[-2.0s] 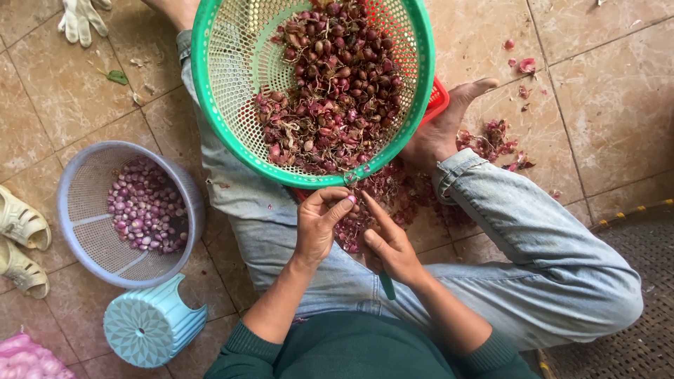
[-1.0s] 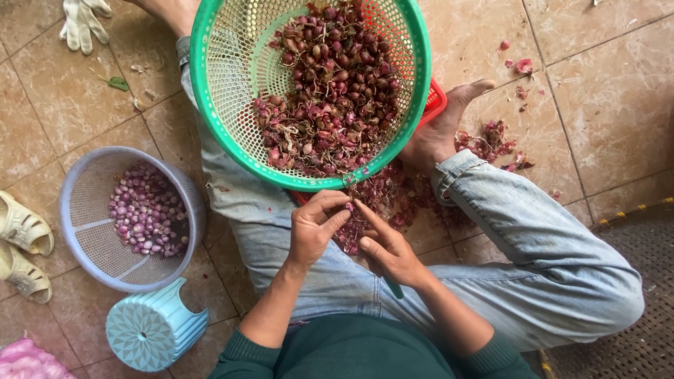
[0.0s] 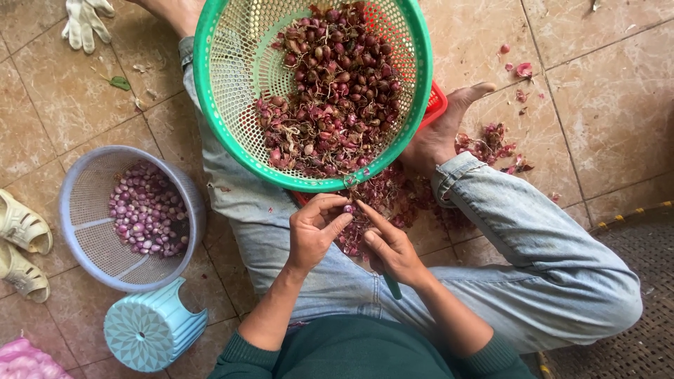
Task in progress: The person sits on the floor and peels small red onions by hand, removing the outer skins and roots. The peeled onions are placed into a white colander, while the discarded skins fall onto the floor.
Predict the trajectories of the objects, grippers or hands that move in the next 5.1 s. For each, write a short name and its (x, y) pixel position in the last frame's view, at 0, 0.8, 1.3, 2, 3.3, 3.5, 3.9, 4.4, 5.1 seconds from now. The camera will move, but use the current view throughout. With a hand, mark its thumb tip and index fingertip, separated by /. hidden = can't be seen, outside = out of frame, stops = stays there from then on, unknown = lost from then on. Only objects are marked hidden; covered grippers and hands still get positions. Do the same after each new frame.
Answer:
small knife with green handle: (392, 283) (390, 275) (385, 273) (384, 267) (350, 279) (348, 283) (345, 290) (342, 294) (339, 299)
pale lavender-white plastic colander: (133, 218) (133, 218) (133, 218) (133, 218) (133, 218) (133, 218) (127, 221) (131, 216) (148, 236)
small red onion: (348, 208) (305, 202) hidden hidden hidden (148, 197) hidden hidden hidden
left hand: (352, 214)/(347, 198) (307, 206)/(306, 193) (283, 167)/(285, 160) (242, 184)/(241, 178) (199, 161)/(201, 165) (156, 194)/(150, 206) (153, 263)/(194, 261) (185, 262)/(187, 271) (199, 299)/(217, 292)
right hand: (370, 233)/(359, 204) (384, 216)/(380, 186) (380, 213)/(379, 187) (381, 211)/(378, 191) (342, 222)/(340, 239) (340, 225)/(340, 244) (335, 232)/(334, 253) (329, 238)/(331, 255) (325, 239)/(327, 253)

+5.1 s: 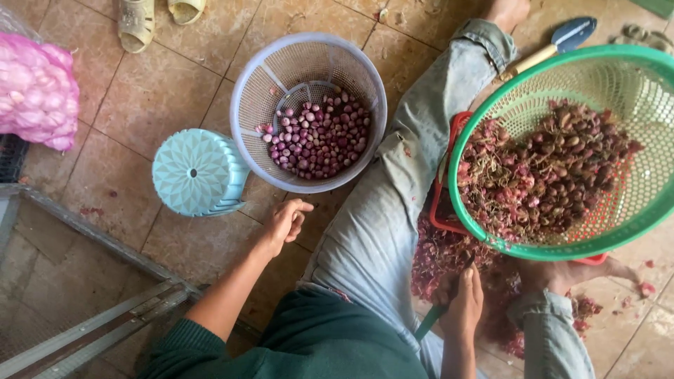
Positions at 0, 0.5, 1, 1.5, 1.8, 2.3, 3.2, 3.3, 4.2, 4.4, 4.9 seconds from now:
small knife with green handle: (432, 318) (445, 329) (477, 353) (473, 355) (471, 355) (463, 341) (466, 346) (465, 344) (486, 351) (481, 352) (475, 350)
small red onion: hidden (438, 242) (491, 267) (500, 272) (504, 273) (494, 264) (478, 264) (477, 267) (471, 261) (473, 262) (477, 264)
left hand: (301, 199)/(314, 207) (438, 248)/(443, 232) (491, 271)/(491, 262) (497, 277)/(503, 273) (499, 279)/(508, 279) (490, 268)/(500, 257) (478, 271)/(478, 258) (478, 274)/(478, 260) (470, 268)/(475, 251) (473, 267)/(474, 254) (476, 271)/(476, 256)
right hand: (465, 268)/(455, 278) (462, 285)/(467, 250) (479, 300)/(491, 266) (473, 296)/(483, 265) (472, 295)/(479, 266) (485, 289)/(487, 263) (477, 292)/(484, 264) (477, 291)/(482, 266) (494, 299)/(500, 266) (485, 296)/(493, 262) (485, 296)/(486, 263)

